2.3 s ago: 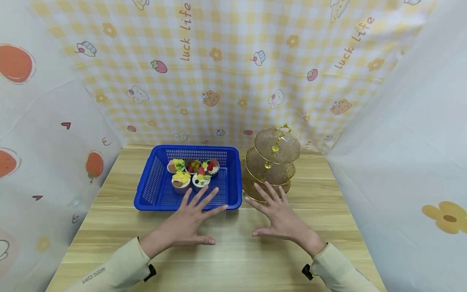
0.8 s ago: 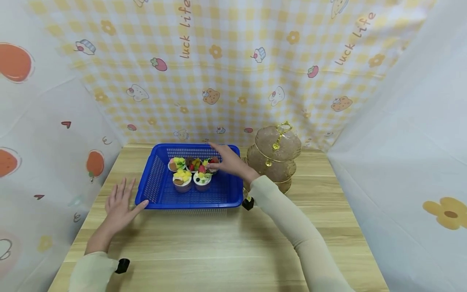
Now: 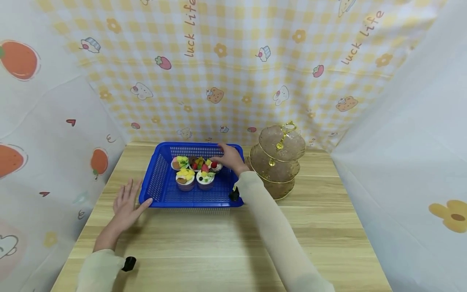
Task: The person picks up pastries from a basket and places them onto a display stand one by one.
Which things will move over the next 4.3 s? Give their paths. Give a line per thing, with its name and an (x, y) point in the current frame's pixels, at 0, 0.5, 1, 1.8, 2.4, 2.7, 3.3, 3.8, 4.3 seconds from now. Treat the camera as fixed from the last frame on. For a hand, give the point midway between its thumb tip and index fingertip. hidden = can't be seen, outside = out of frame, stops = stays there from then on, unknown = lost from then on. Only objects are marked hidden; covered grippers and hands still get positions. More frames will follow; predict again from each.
white cream cupcake with strawberry and pink wafer: (215, 165) (214, 164) (214, 164) (213, 164) (213, 163) (213, 158) (214, 146) (217, 148) (237, 148)
right hand: (210, 152) (211, 162) (213, 167) (213, 169) (213, 166) (212, 161) (211, 147) (214, 148) (236, 148)

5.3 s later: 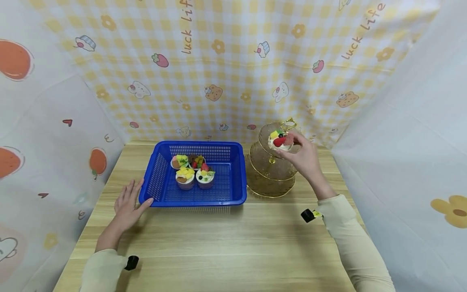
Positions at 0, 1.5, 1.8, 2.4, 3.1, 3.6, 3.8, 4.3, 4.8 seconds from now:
right hand: (280, 147) (280, 145) (286, 142) (291, 152) (264, 167) (233, 165) (222, 160) (201, 152) (196, 152)

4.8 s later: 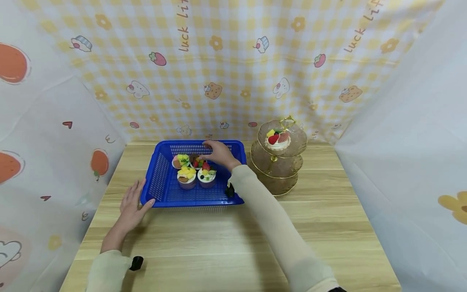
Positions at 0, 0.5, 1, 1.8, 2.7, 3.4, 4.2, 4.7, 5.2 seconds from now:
chocolate cupcake with mixed fruit: (198, 162) (198, 162) (198, 161) (199, 161) (199, 161) (201, 150) (200, 144) (205, 150) (225, 164)
right hand: (197, 151) (196, 155) (197, 157) (197, 161) (198, 161) (199, 152) (198, 145) (205, 152) (226, 166)

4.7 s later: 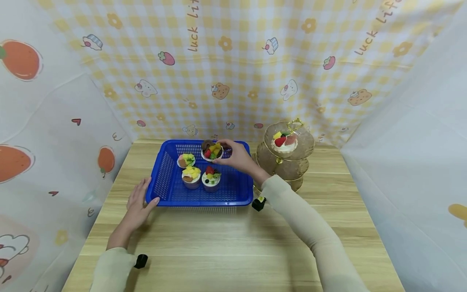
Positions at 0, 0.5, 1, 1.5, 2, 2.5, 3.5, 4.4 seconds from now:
chocolate cupcake with mixed fruit: (212, 151) (231, 165) (266, 172) (307, 159) (317, 137) (311, 133) (305, 134) (305, 134)
right hand: (211, 152) (232, 166) (267, 174) (308, 160) (319, 140) (312, 135) (305, 136) (316, 141)

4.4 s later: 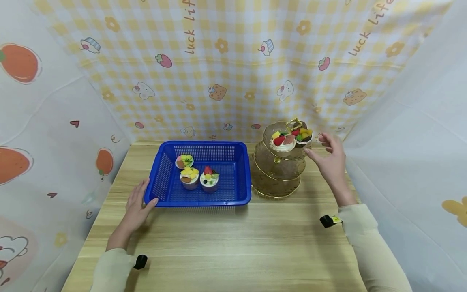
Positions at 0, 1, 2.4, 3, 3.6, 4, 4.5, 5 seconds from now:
right hand: (312, 141) (252, 178) (188, 152) (186, 155) (187, 158) (187, 159) stops

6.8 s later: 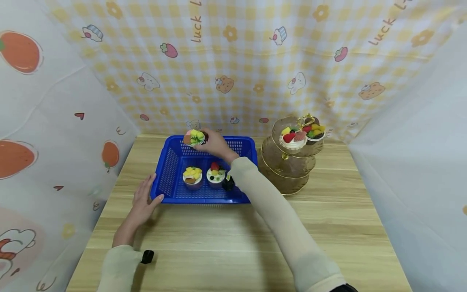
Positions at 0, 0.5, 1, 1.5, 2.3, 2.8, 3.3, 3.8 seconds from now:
cupcake with pink, yellow and green toppings: (194, 138) (196, 131) (207, 140) (232, 155) (272, 167) (282, 167) (286, 163) (283, 161)
right hand: (190, 139) (193, 133) (204, 141) (232, 155) (272, 169) (283, 169) stops

